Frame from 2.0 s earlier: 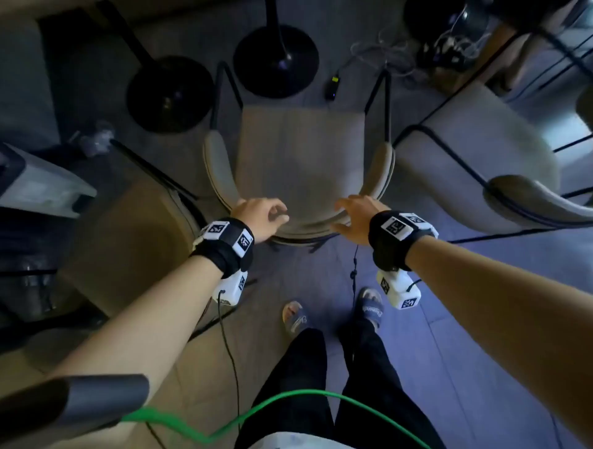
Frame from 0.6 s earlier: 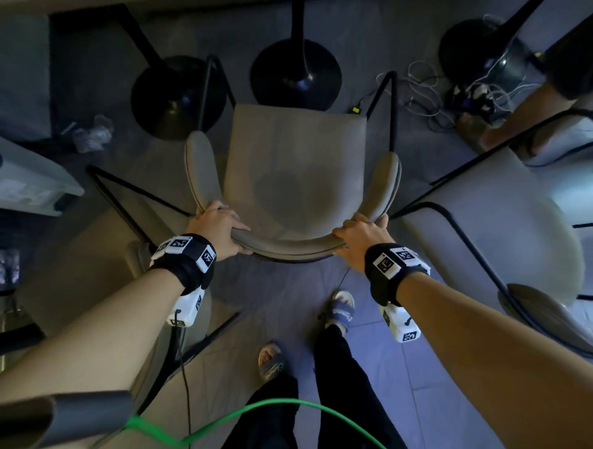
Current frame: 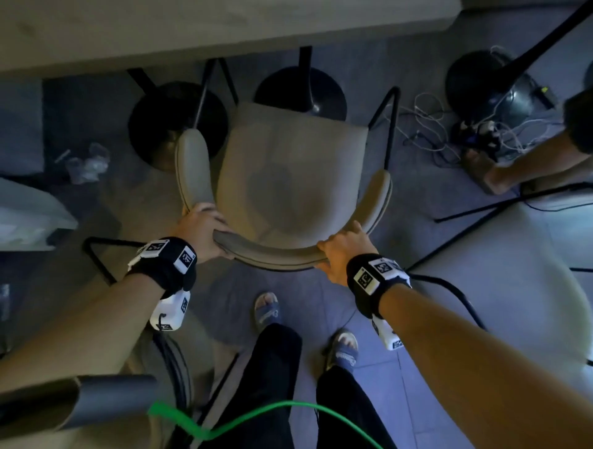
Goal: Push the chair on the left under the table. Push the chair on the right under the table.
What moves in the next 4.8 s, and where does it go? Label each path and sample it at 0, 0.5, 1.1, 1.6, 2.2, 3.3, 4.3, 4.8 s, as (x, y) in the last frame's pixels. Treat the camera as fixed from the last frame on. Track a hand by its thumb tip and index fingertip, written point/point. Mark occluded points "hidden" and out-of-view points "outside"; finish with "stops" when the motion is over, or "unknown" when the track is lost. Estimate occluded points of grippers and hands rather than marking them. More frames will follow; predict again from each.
beige padded chair with black frame: (289, 185) (270, 133) (271, 140) (273, 154) stops
beige padded chair with black frame: (120, 356) (120, 356) (120, 356) (120, 356) (120, 356) (123, 357) (122, 294) (126, 242)
left hand: (233, 262)/(236, 236) (202, 193)/(209, 168) (207, 204)/(212, 178) (224, 233)/(227, 231) (166, 436)/(155, 405) outside outside/(37, 435) (42, 378)/(47, 344)
right hand: (316, 264)/(323, 250) (281, 202)/(291, 192) (287, 209)/(296, 196) (266, 229)/(276, 233) (213, 414)/(219, 404) outside outside/(123, 415) (100, 348)/(130, 321)

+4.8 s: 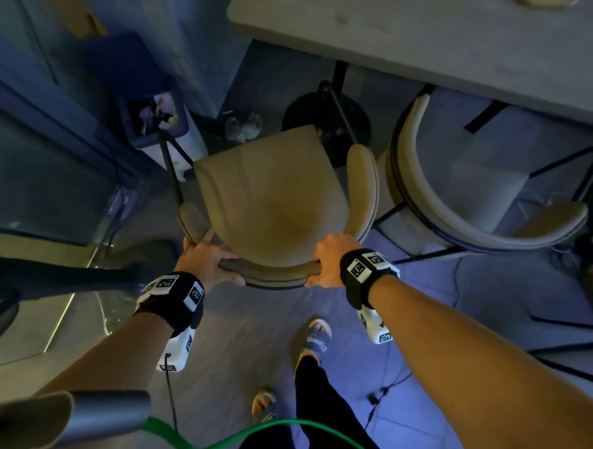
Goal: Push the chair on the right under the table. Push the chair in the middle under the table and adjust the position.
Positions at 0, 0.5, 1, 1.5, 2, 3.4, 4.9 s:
beige padded chair with black frame: (273, 204) (276, 193) (249, 206) stops
left hand: (248, 284)/(245, 258) (258, 266)/(253, 244) (280, 283)/(283, 258) outside outside outside outside
right hand: (305, 283)/(328, 272) (316, 265)/(323, 245) (353, 288)/(356, 262) outside outside outside outside

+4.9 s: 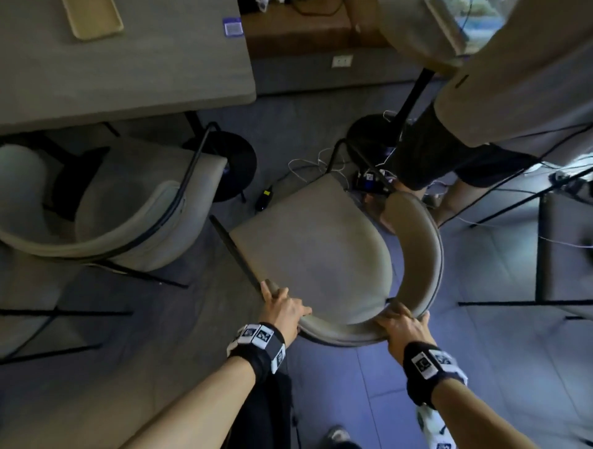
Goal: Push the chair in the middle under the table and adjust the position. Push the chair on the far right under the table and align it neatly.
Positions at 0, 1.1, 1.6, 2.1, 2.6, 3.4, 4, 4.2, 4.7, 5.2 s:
beige padded chair with black frame: (130, 204) (130, 204) (130, 204) (130, 204) (130, 204) (130, 204) (133, 204) (134, 220) (133, 245) (135, 246)
beige padded chair with black frame: (324, 255) (308, 202) (306, 208) (298, 239) (299, 228) (279, 220) (279, 220) (279, 220) (279, 220) (287, 222)
left hand: (288, 321)/(308, 309) (333, 260)/(325, 242) (327, 276)/(321, 258) (265, 309)/(275, 292) (273, 294)/(278, 277) (65, 265)/(64, 230) (75, 264)/(80, 247) (83, 288)/(92, 269) (123, 323)/(133, 285) (169, 270)/(170, 241)
right hand: (401, 337)/(372, 315) (380, 250)/(373, 224) (367, 267)/(376, 247) (330, 313)/(338, 295) (325, 298)/(339, 280) (96, 233)/(99, 197) (96, 263)/(99, 253) (105, 275)/(97, 267) (157, 283)/(150, 257) (250, 281)/(257, 267)

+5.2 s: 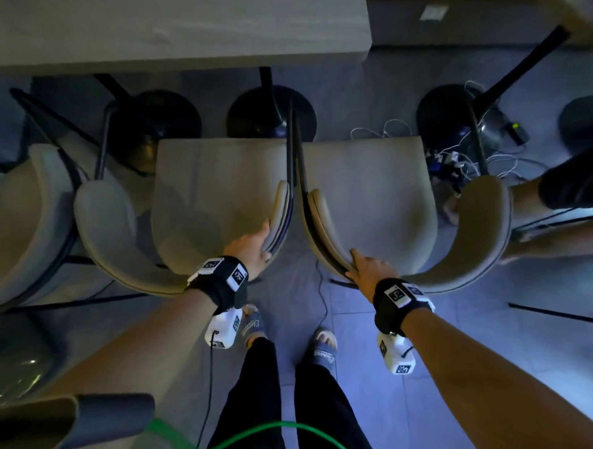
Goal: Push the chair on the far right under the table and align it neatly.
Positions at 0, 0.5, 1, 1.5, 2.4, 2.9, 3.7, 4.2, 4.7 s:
beige padded chair with black frame: (213, 211) (215, 196) (214, 188) (214, 188) (214, 188) (214, 188) (214, 188) (214, 192) (219, 196)
beige padded chair with black frame: (32, 227) (32, 227) (32, 227) (32, 227) (70, 223) (75, 226) (63, 226) (53, 234) (50, 239)
beige padded chair with black frame: (380, 208) (377, 194) (378, 196) (356, 177) stops
left hand: (269, 249)/(269, 217) (282, 222)/(278, 190) (229, 276)/(238, 240) (87, 269)/(91, 247) (33, 282)/(29, 260) outside/(5, 274) outside (29, 272)/(24, 243) (34, 258)/(28, 237)
right hand: (347, 269)/(351, 254) (345, 245)/(345, 228) (341, 259)/(342, 241) (198, 243)/(206, 215) (66, 234)/(33, 218) (42, 251)/(49, 240) outside (87, 242)/(75, 197) (117, 245)/(120, 209)

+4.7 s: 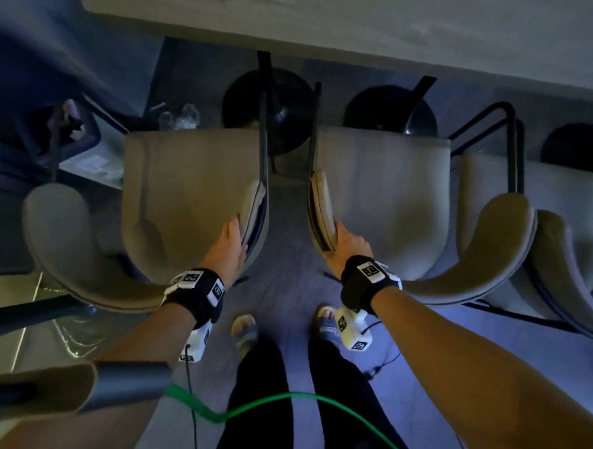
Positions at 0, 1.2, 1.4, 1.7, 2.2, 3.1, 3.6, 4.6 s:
beige padded chair with black frame: (389, 208) (308, 214) (308, 211) (308, 211) (308, 211) (304, 218) (306, 214) (307, 199)
beige padded chair with black frame: (181, 208) (149, 185) (147, 177) stops
beige padded chair with black frame: (537, 231) (537, 231) (537, 231) (537, 231) (545, 232) (474, 259) (474, 257) (477, 227)
left hand: (245, 248)/(240, 224) (189, 233)/(179, 191) (219, 243)/(253, 210) (377, 255)/(391, 255) (474, 289)/(474, 280) (378, 319)/(371, 282) (341, 321)/(349, 289) (348, 297)/(352, 267)
right hand: (328, 251)/(333, 213) (199, 258)/(229, 220) (265, 234)/(281, 212) (444, 255)/(448, 235) (561, 292)/(575, 261) (462, 320)/(451, 297) (449, 306)/(446, 279) (465, 283)/(460, 262)

